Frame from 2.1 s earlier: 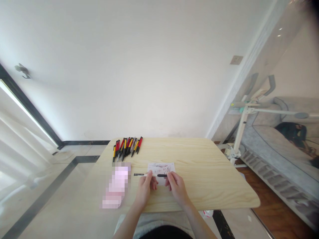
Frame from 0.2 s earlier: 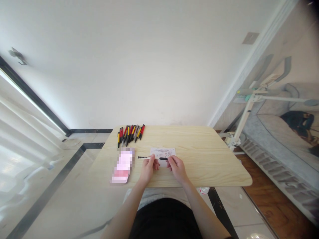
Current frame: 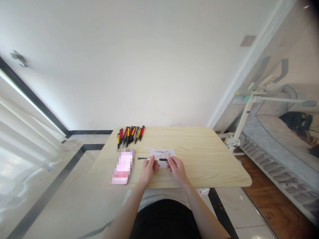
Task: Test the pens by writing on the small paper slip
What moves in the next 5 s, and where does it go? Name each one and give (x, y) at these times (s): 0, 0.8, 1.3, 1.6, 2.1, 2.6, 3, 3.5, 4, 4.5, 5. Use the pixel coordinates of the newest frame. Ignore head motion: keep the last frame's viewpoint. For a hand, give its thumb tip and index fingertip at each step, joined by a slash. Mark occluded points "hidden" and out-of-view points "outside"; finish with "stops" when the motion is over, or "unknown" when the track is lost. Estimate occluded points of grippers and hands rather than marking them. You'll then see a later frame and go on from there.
right hand: (169, 158)/(167, 165) (168, 160)/(166, 159) (169, 158)/(167, 166) (169, 159)/(166, 165) (168, 160)/(166, 161) (168, 160)/(166, 159) (168, 161)/(166, 158) (167, 161)/(166, 158) (169, 158)/(166, 159) stops

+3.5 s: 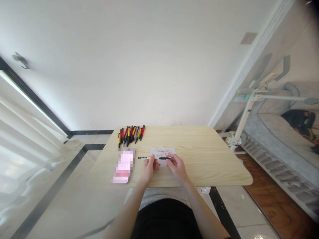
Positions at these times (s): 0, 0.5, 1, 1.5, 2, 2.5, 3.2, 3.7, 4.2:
right hand: (168, 160)/(166, 158) (169, 158)/(167, 159) (169, 158)/(166, 159) (169, 158)/(166, 161) (170, 157)/(167, 164) (168, 158)/(168, 165) (168, 160)/(166, 159) stops

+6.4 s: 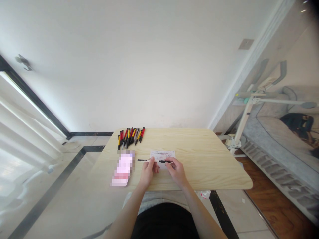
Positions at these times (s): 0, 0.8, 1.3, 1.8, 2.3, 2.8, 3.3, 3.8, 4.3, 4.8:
black pen grip section: (164, 161) (165, 161) (166, 161) (162, 159) (157, 159) (156, 161) (158, 160) (163, 158) (165, 158) (168, 160)
left hand: (153, 158)/(157, 171) (152, 158)/(156, 171) (152, 158)/(156, 171) (150, 157)/(154, 171) (145, 156)/(151, 168) stops
right hand: (167, 164)/(165, 161) (168, 162)/(167, 160) (170, 161)/(168, 160) (165, 160)/(164, 158) (160, 159)/(159, 157) (160, 162)/(159, 160) (162, 160)/(160, 159) (165, 160)/(164, 158) (168, 160)/(167, 158) (171, 162)/(170, 159)

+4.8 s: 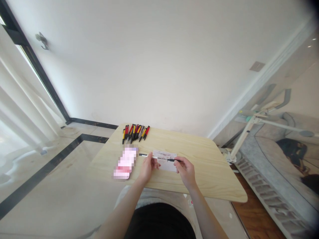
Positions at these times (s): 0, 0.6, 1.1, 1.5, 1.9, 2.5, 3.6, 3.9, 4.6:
white pen barrel with black clip and refill: (147, 155) (146, 154) (145, 154) (147, 154) (145, 151) (145, 151) (149, 157) (152, 159) (153, 160)
black pen grip section: (173, 160) (181, 162) (183, 165) (181, 166) (180, 166) (179, 167) (183, 164) (188, 159) (190, 154)
right hand: (176, 162)/(175, 159) (184, 163)/(182, 161) (185, 167)/(184, 164) (183, 167)/(182, 165) (182, 168)/(180, 165) (181, 168)/(180, 166) (184, 166)/(185, 165) (189, 162)/(189, 161) (191, 156)/(191, 157)

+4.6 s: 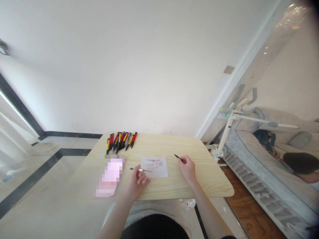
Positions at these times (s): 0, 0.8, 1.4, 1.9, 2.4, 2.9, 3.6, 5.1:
black pen grip section: (178, 157) (166, 163) (165, 163) (158, 168) (159, 151) (166, 165) (166, 165) hidden
small scribbled paper slip: (154, 167) (154, 167) (154, 167) (153, 163) (153, 148) (154, 148) (154, 148) (152, 162)
right hand: (180, 159)/(179, 160) (168, 166)/(168, 167) (166, 165)/(167, 167) (160, 170)/(161, 171) (161, 153)/(162, 154) (167, 167)/(169, 170) (166, 168)/(169, 171) (155, 179)/(154, 175)

